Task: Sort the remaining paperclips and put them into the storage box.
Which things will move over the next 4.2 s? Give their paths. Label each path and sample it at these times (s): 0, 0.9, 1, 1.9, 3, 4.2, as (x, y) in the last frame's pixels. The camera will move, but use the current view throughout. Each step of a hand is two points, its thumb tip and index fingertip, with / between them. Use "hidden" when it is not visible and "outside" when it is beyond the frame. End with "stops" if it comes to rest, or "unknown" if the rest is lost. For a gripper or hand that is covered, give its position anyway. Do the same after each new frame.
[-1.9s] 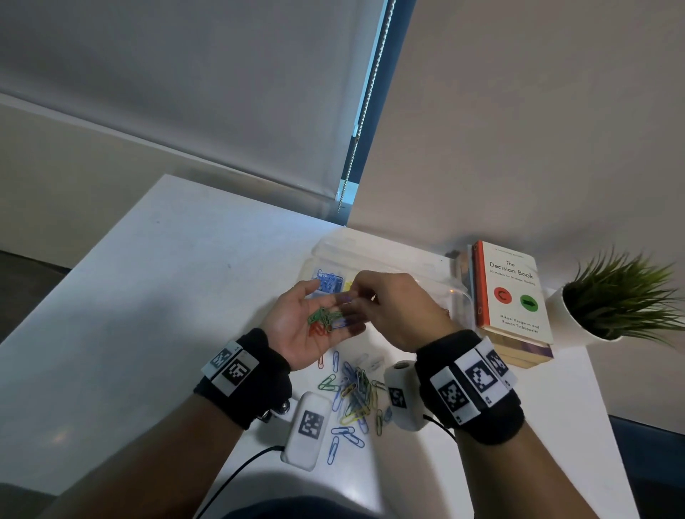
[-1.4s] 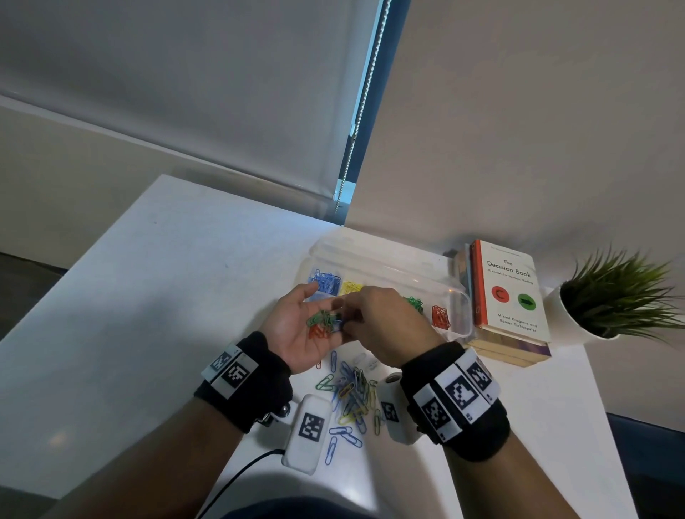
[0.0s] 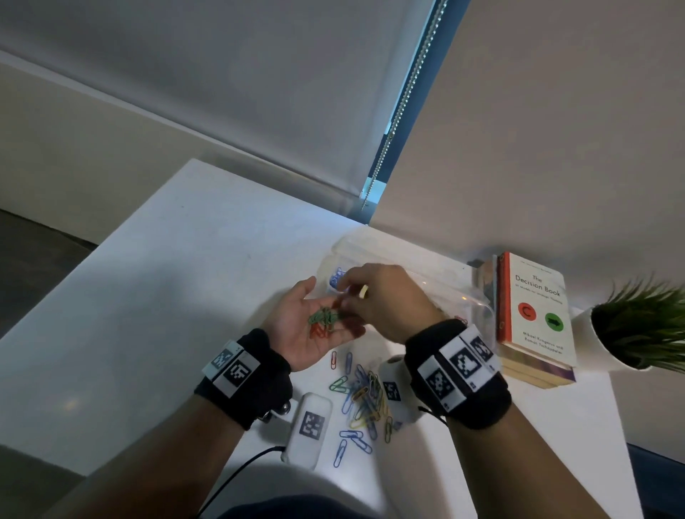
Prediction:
bunch of green paperclips: (322, 317) (349, 326) (351, 324) (443, 301) hidden hidden
bunch of red paperclips: (320, 330) (339, 341) (342, 341) (357, 328) hidden hidden
left hand: (318, 279)/(360, 297) (341, 282)/(383, 316) (344, 280)/(383, 315) (362, 274)/(398, 302) (391, 295)/(431, 331) (341, 368)/(337, 337)
right hand: (348, 298)/(336, 290) (363, 326)/(358, 327) (364, 322)/(364, 327) (451, 311)/(452, 312) (398, 358)/(393, 353) (399, 418)/(399, 364)

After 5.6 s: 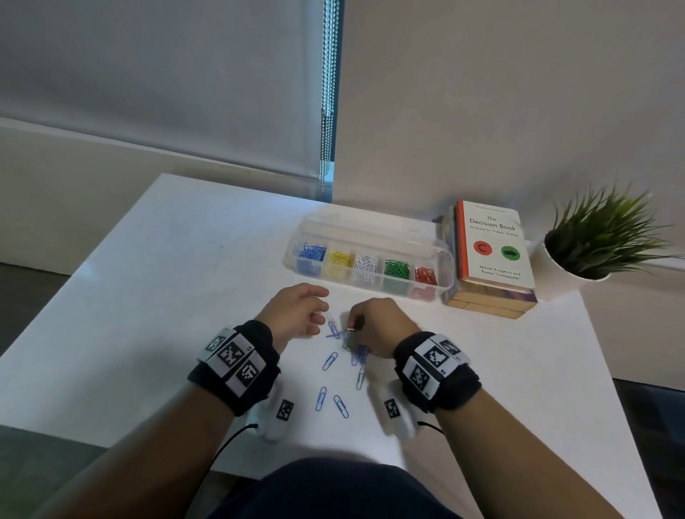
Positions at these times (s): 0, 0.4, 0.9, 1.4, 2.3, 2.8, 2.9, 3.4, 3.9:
handful of mixed-color paperclips: (351, 334) (334, 297) (333, 304) (324, 304) (317, 292) (315, 287) (317, 287) (318, 284) (304, 280)
left hand: (321, 303)/(328, 296) (340, 280)/(364, 291) (344, 288)/(365, 288) (335, 286)/(352, 285) (319, 275)/(342, 272) (318, 270)/(340, 268) (318, 270)/(341, 268) (315, 266)/(346, 263) (313, 270)/(330, 269)
right hand: (359, 335)/(351, 333) (343, 303)/(338, 298) (356, 283)/(337, 285) (337, 288)/(334, 278) (381, 240)/(380, 241) (383, 237)/(382, 236) (384, 231)/(382, 232) (341, 267)/(337, 263) (322, 291)/(307, 292)

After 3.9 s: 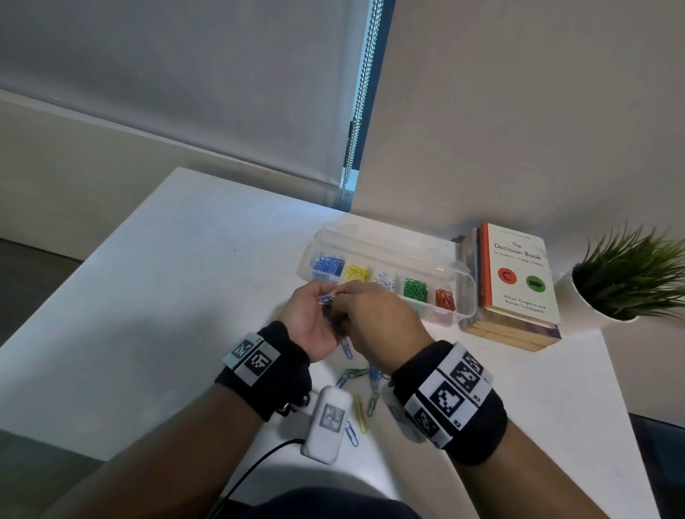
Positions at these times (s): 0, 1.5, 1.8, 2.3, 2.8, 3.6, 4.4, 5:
handful of mixed-color paperclips: (326, 301) (321, 297) (310, 306) (315, 309) (316, 304) (325, 306) (337, 312) (330, 310)
bunch of blue paperclips: hidden (334, 278) (338, 253) hidden hidden hidden hidden hidden
left hand: (333, 287)/(352, 289) (299, 279)/(329, 274) (291, 289)/(321, 287) (293, 280)/(324, 282) (300, 277)/(333, 284) (317, 277)/(353, 279) (329, 286)/(364, 291) (328, 284)/(353, 296)
right hand: (343, 312)/(326, 312) (346, 286)/(336, 286) (357, 258)/(348, 253) (307, 285)/(300, 282) (329, 249)/(325, 251) (340, 288)/(330, 283) (364, 304)/(360, 305) (346, 315)/(333, 319)

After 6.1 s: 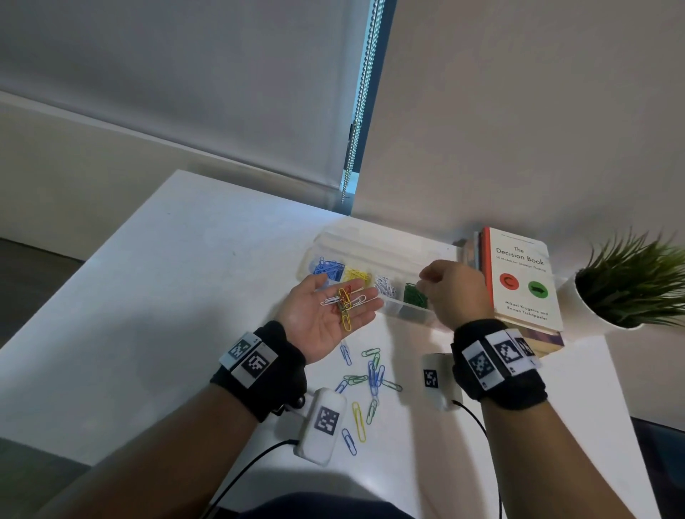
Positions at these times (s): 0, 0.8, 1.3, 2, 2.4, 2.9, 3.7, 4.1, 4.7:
handful of mixed-color paperclips: (345, 303) (345, 302) (347, 303) (329, 306) (323, 305) (317, 306) (320, 303) (320, 302) (326, 304)
left hand: (329, 277)/(363, 287) (334, 281)/(366, 285) (342, 287)/(368, 292) (329, 303)/(346, 288) (329, 303)/(350, 284) (333, 300)/(349, 283) (318, 278)/(341, 284) (308, 274)/(340, 283) (317, 275)/(352, 289)
right hand: (421, 279)/(418, 276) (349, 325)/(351, 323) (367, 286)/(356, 289) (373, 261)/(363, 265) (336, 297)/(336, 291) (329, 305)/(332, 298) (371, 268)/(368, 271) (344, 282)/(344, 280) (351, 300)/(345, 307)

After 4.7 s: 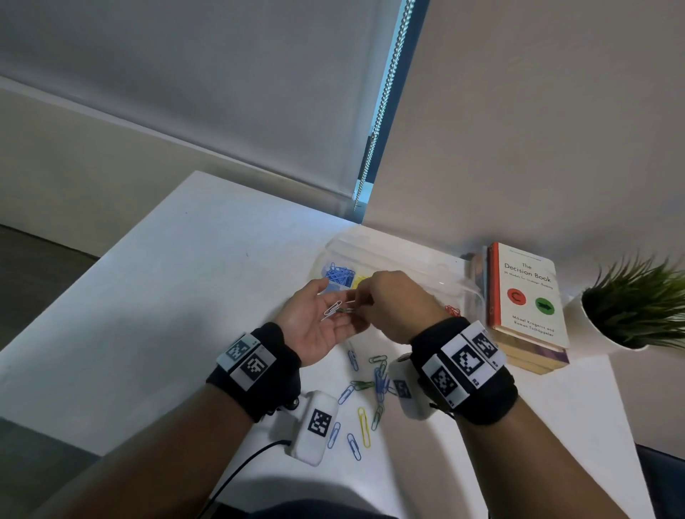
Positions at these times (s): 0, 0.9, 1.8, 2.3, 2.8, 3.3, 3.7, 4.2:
handful of mixed-color paperclips: (338, 308) (344, 311) (366, 297) (369, 293) hidden hidden hidden hidden
left hand: (331, 280)/(364, 295) (323, 271)/(376, 295) (354, 281)/(377, 305) (369, 304)/(366, 303) (361, 303)/(362, 298) (362, 305)/(364, 298) (369, 315)/(374, 302) (349, 286)/(372, 299)
right hand: (363, 305)/(357, 313) (358, 296)/(349, 301) (367, 282)/(368, 288) (369, 285)/(373, 287) (409, 275)/(410, 265) (408, 285)/(407, 286) (396, 287)/(394, 289) (434, 281)/(438, 284)

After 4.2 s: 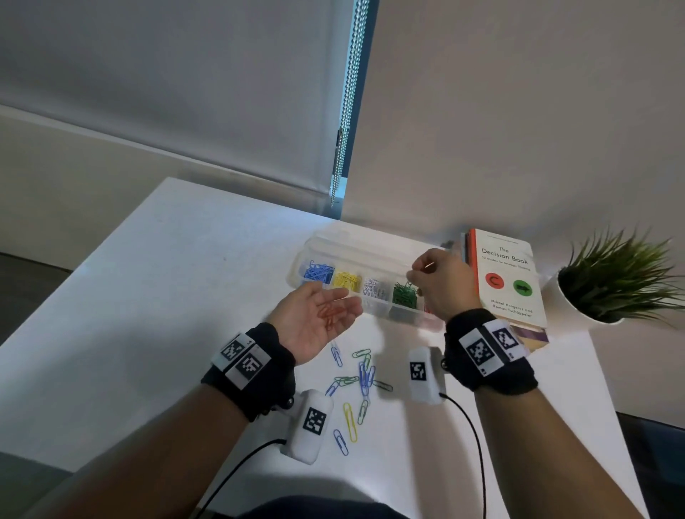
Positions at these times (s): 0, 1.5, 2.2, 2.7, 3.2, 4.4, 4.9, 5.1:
bunch of mostly blue and green paperclips: (365, 379) (365, 379) (365, 379) (354, 382) (345, 387) (333, 395) (333, 391) (334, 387)
left hand: (325, 283)/(349, 294) (338, 273)/(379, 304) (334, 301)/(337, 305) (320, 363)/(342, 341) (310, 451)/(331, 367) (308, 386)/(316, 362) (308, 378)/(317, 362) (305, 373)/(312, 356)
right hand: (410, 271)/(414, 274) (359, 333)/(340, 336) (450, 296)/(440, 296) (376, 373)/(367, 376) (355, 395)/(342, 380) (339, 416)/(326, 366) (347, 399)/(330, 368) (343, 393)/(328, 374)

